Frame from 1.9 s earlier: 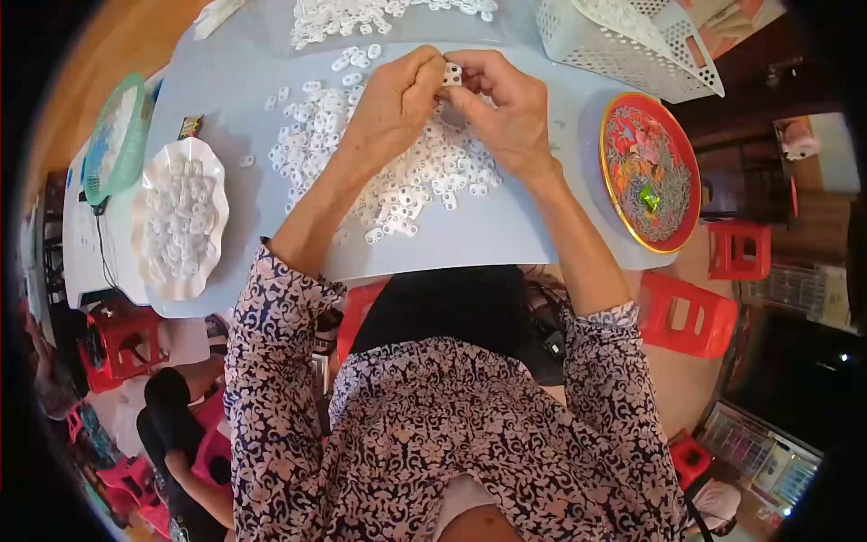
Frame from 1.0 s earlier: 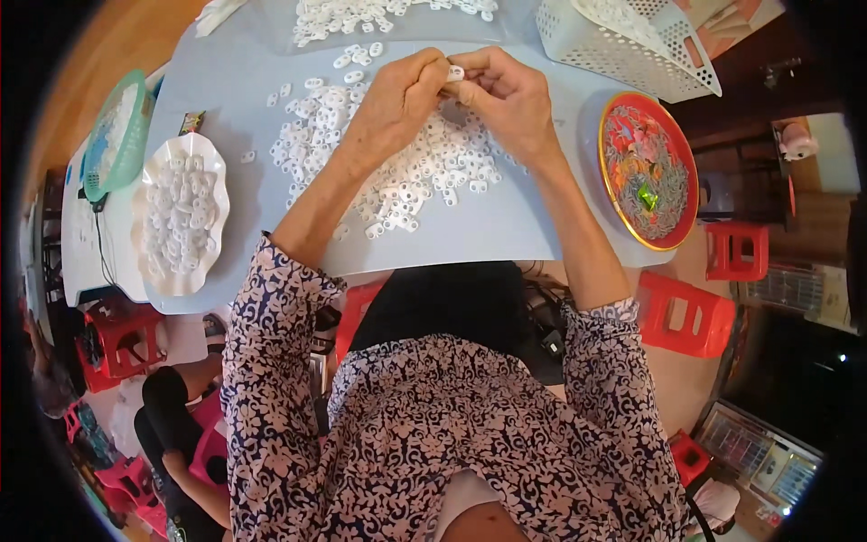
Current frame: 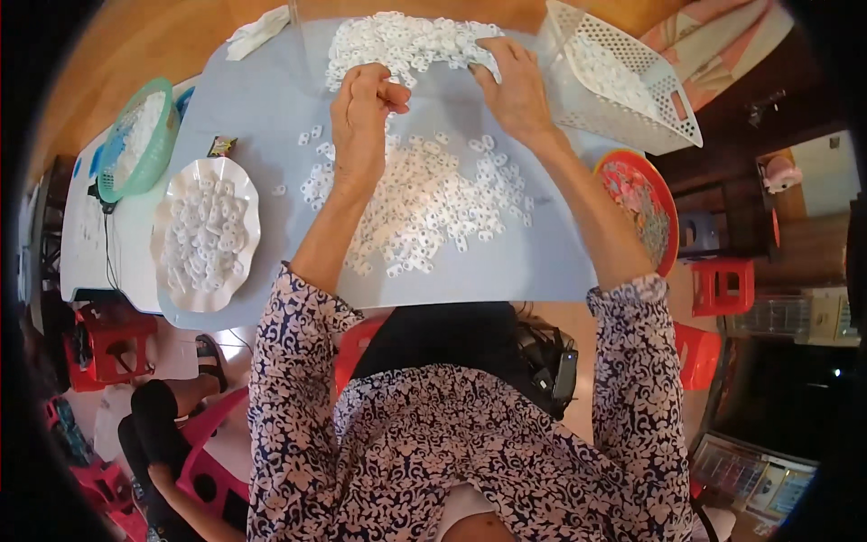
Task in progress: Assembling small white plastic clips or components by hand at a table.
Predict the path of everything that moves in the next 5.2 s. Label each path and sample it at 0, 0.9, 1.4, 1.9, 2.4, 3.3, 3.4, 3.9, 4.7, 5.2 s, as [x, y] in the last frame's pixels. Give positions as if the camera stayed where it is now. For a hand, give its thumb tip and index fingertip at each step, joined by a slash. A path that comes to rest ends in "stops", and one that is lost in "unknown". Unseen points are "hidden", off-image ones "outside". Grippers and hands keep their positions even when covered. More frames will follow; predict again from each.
white plastic clip half: hidden hidden hidden hidden hidden [450, 104] [450, 105] [455, 111] [458, 113] [449, 123]
left hand: [372, 73]/[390, 75] [350, 70]/[373, 69] [392, 82]/[404, 88] [391, 81]/[404, 91] [409, 83]/[417, 93] [441, 115]/[448, 118] [441, 116]/[447, 119] [443, 106]/[456, 127] [451, 121]/[458, 129] [440, 111]/[444, 135]
right hand: [481, 69]/[482, 47] [419, 64]/[419, 55] [462, 110]/[459, 103] [454, 123]/[447, 109] [445, 127]/[443, 120] [462, 109]/[455, 108] [462, 112]/[456, 111] [467, 112]/[461, 111] [469, 112]/[464, 119] [462, 124]/[452, 114]

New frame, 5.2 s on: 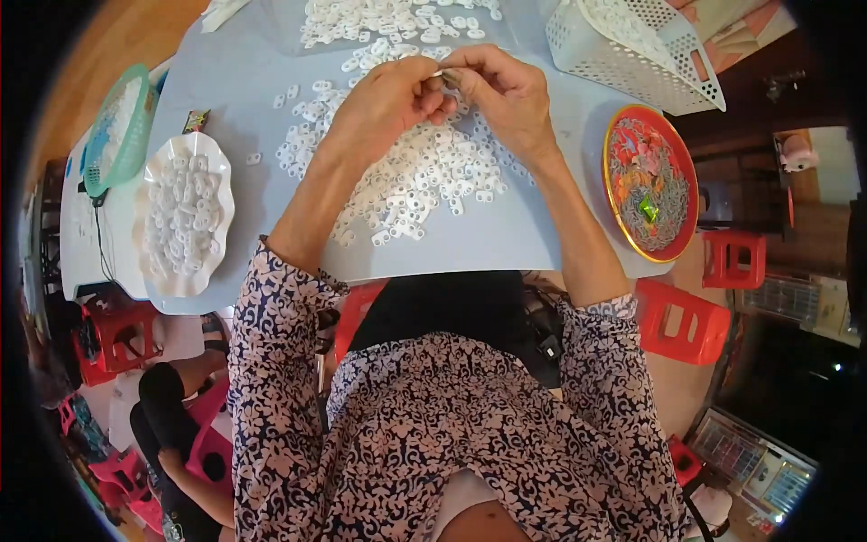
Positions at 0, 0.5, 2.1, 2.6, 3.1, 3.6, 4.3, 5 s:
white plastic clip half: [439, 75] [445, 64] [447, 71] [446, 73] [450, 76] [450, 75] [457, 79] [461, 79]
left hand: [429, 62]/[434, 88] [441, 75]/[448, 76] [436, 74]/[447, 81] [443, 81]/[450, 91] unknown
right hand: [454, 75]/[442, 64] [464, 60]/[458, 69] [495, 88]/[492, 88] [469, 73]/[461, 64] [470, 73]/[467, 58] [475, 72]/[473, 53] [474, 75]/[465, 67] [477, 69]/[468, 76]

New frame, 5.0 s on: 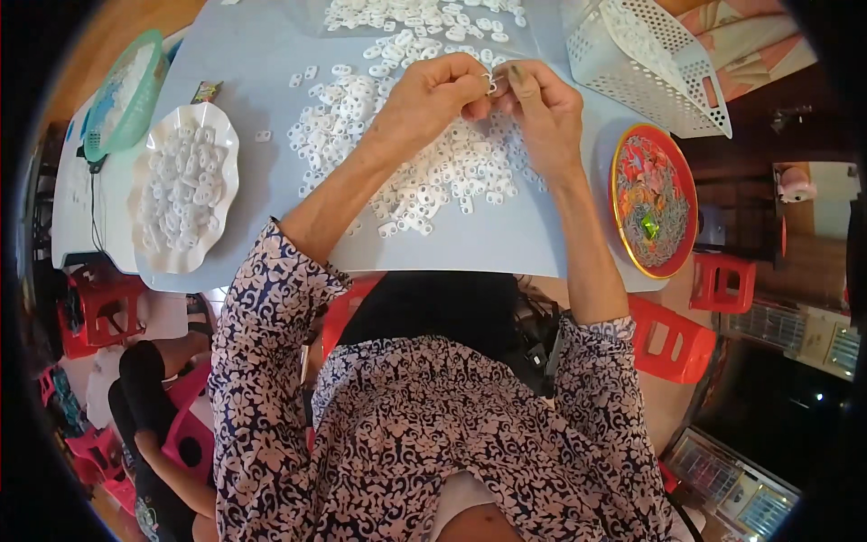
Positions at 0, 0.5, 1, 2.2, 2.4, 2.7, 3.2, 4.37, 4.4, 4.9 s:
white plastic clip half: [489, 81] [487, 80] [493, 82] [515, 74] [522, 75] [519, 77] [488, 65] [491, 73] stops
white plastic clip half: hidden hidden hidden hidden hidden hidden [475, 64] [486, 83] [486, 83] [489, 74]
left hand: [482, 85]/[486, 102] [484, 89]/[489, 99] [484, 88]/[489, 99] [467, 101]/[474, 93] [476, 101]/[482, 92] [486, 103]/[485, 92] [461, 57]/[474, 67] [478, 66]/[472, 90] [478, 66]/[473, 90] [484, 64]/[478, 85]
right hand: [507, 73]/[496, 79] [502, 73]/[495, 83] [504, 75]/[494, 83] [524, 63]/[517, 63] [527, 60]/[518, 60] [528, 62]/[518, 62] [497, 82]/[494, 66] [482, 91]/[487, 62] [481, 92]/[487, 63] [487, 86]/[490, 62]

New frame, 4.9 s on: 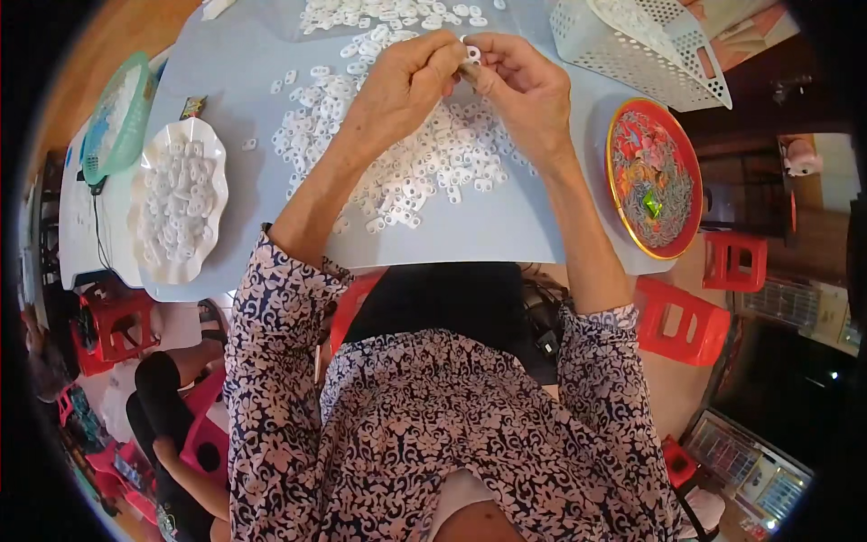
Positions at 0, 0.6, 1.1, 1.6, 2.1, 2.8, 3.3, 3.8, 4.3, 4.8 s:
white plastic clip half: [473, 53] [473, 59] [475, 53] [473, 60] [474, 67] [477, 70] [454, 68] hidden hidden hidden
white plastic clip half: [467, 60] [468, 64] [468, 67] [469, 69] [472, 72] [475, 72] [452, 70] hidden hidden hidden
left hand: [460, 50]/[458, 72] [462, 49]/[461, 73] [461, 50]/[463, 73] [460, 49]/[458, 77] [462, 55]/[460, 83] [464, 57]/[464, 88] [459, 59]/[455, 79] [423, 39]/[433, 67] [397, 22]/[414, 47] [414, 26]/[426, 55]
right hand: [467, 72]/[467, 47] [469, 75]/[465, 47] [472, 72]/[472, 42] [461, 78]/[464, 53] [459, 81]/[469, 64] [465, 81]/[471, 70] [479, 63]/[468, 59] [599, 21]/[593, 17] [510, 58]/[506, 50] [483, 58]/[480, 50]

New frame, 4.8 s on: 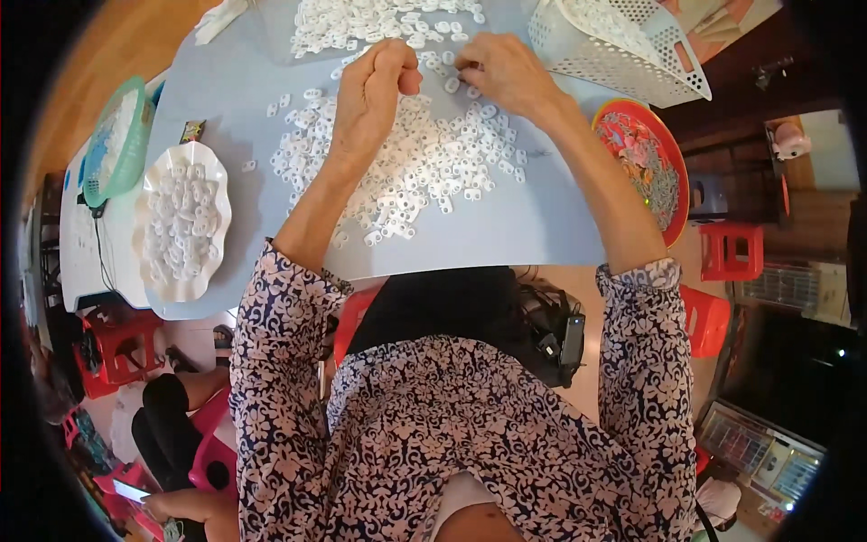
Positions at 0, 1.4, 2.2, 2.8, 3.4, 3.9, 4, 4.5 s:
white plastic clip half: hidden hidden [440, 62] [437, 67] hidden hidden hidden [456, 93]
left hand: [396, 48]/[410, 74] [414, 61]/[423, 80] [438, 75]/[440, 85] [434, 72]/[439, 82] [417, 69]/[426, 70] [424, 73]/[430, 77] [424, 73]/[430, 78] [442, 92]/[446, 100]
right hand: [464, 72]/[462, 65] [470, 80]/[466, 76] [453, 65]/[445, 59] [441, 64]/[439, 67] [528, 84]/[526, 84] [544, 110]/[543, 106] [536, 108]/[534, 101] [466, 82]/[459, 70]

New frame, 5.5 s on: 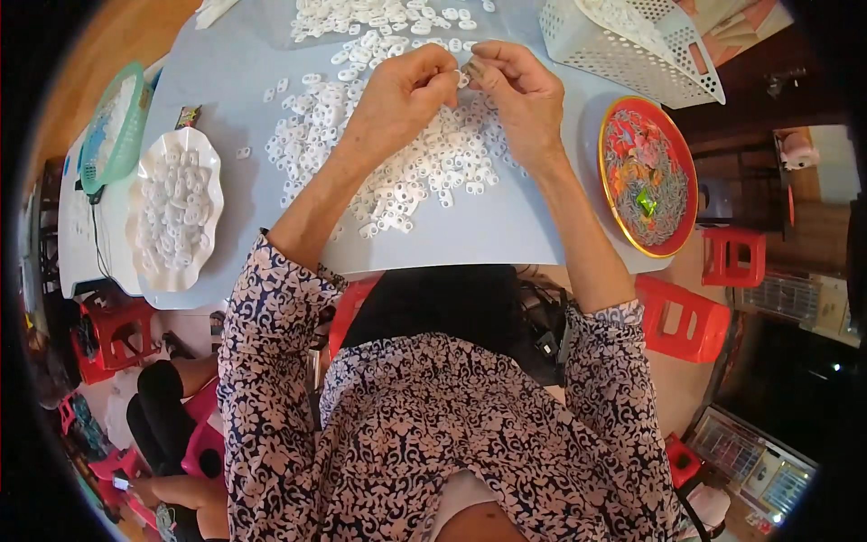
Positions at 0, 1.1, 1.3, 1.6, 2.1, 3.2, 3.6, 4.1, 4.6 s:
white plastic clip half: [462, 77] [465, 77] [464, 72] [464, 73] [462, 78] [508, 63] [493, 65] [484, 67] [484, 68]
white plastic clip half: hidden hidden hidden hidden hidden hidden hidden [444, 63] [473, 79]
left hand: [452, 76]/[454, 84] [458, 82]/[460, 88] [456, 76]/[461, 79] [455, 80]/[459, 82] [453, 82]/[457, 85] [457, 71]/[454, 68] [450, 59]/[453, 61] [471, 69]/[473, 74] [468, 70]/[471, 98]
right hand: [476, 68]/[473, 52] [474, 67]/[472, 78] [478, 65]/[473, 76] [477, 67]/[473, 78] [486, 64]/[477, 76] [521, 48]/[512, 48] [503, 55]/[491, 55] [496, 60]/[479, 65] [495, 62]/[482, 64]

